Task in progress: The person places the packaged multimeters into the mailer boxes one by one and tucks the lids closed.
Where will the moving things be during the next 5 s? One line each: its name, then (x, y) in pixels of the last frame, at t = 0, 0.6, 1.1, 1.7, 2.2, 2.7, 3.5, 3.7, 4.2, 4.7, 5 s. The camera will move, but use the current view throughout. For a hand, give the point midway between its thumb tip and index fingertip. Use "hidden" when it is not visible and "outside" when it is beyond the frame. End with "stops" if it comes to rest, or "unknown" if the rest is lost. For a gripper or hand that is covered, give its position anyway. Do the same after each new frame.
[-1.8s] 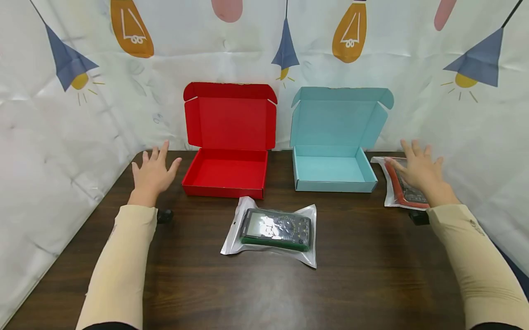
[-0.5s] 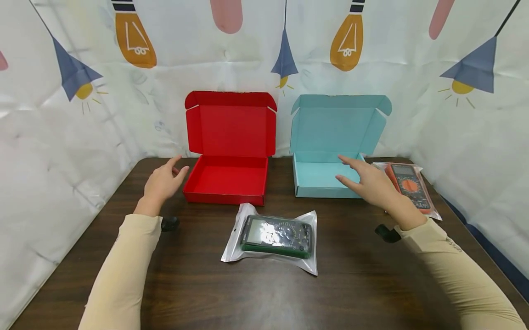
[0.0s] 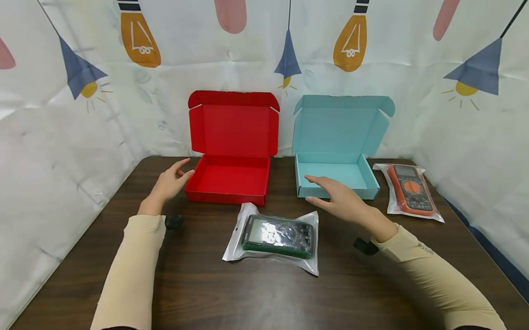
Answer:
green multimeter in plastic bag: (276, 237) (276, 237) (276, 237) (276, 237) (275, 236) (275, 235) (273, 222) (272, 213) (270, 197) (262, 188) (258, 184)
left hand: (180, 164) (183, 168) (182, 169) (182, 173) (183, 175) stops
right hand: (299, 188) (269, 221) (257, 234) (256, 243) (256, 242) (257, 243) (257, 229) (258, 220) (257, 202) (249, 193) (245, 189)

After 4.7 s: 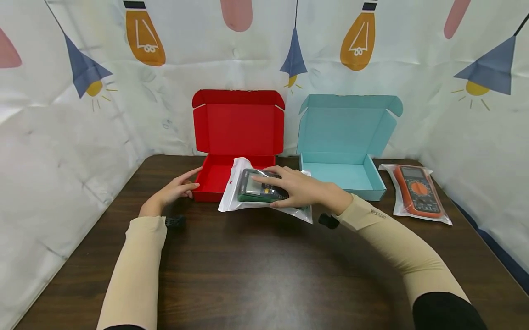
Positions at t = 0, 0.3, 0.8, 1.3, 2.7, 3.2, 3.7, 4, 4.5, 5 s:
green multimeter in plastic bag: (267, 188) (263, 184) (255, 179) (250, 174) (240, 172) (239, 175) stops
right hand: (254, 193) (250, 189) (241, 182) (235, 176) (220, 176) (219, 179) (220, 181) stops

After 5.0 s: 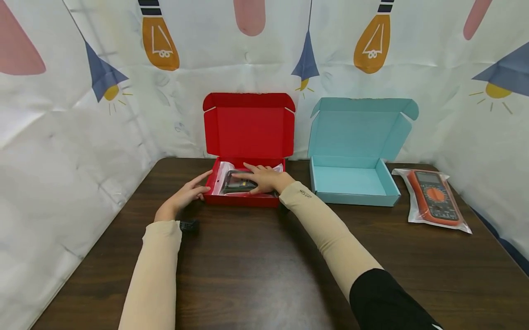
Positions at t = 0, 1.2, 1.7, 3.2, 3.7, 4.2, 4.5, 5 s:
left hand: (200, 179) (200, 179) (201, 176) (199, 140) (197, 144) unknown
right hand: (232, 186) (240, 182) (260, 164) (280, 145) (276, 150) (273, 151) stops

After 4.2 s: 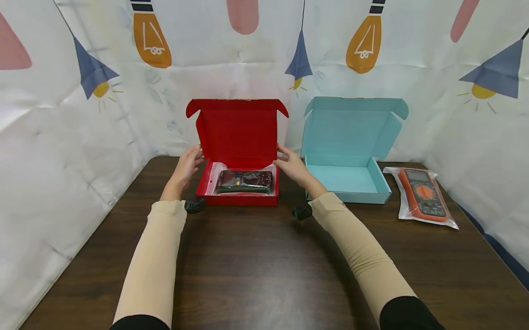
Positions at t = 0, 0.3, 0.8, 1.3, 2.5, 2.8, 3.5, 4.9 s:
red cardboard mailer box: (239, 157) (238, 158) (238, 159) (238, 160) (238, 162) (237, 164) (237, 168) (237, 174)
right hand: (266, 150) (267, 151) (268, 153) (267, 155) (269, 162) (269, 163) (269, 168) (267, 172)

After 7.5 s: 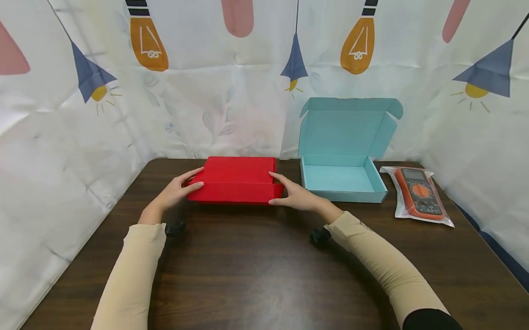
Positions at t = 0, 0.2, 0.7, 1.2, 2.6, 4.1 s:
left hand: (191, 176) (198, 177) (205, 182) (210, 184) (217, 186) unknown
right hand: (261, 188) (260, 189) (258, 193) (253, 198) (251, 199) (269, 200)

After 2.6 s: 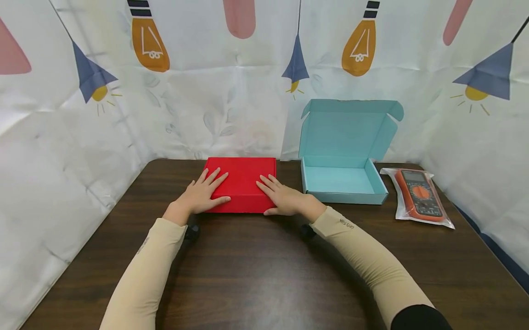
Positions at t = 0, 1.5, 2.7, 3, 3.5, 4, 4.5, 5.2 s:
right hand: (252, 200) (270, 201) (269, 208) (268, 208) (267, 206) (266, 202) (262, 200) (262, 196)

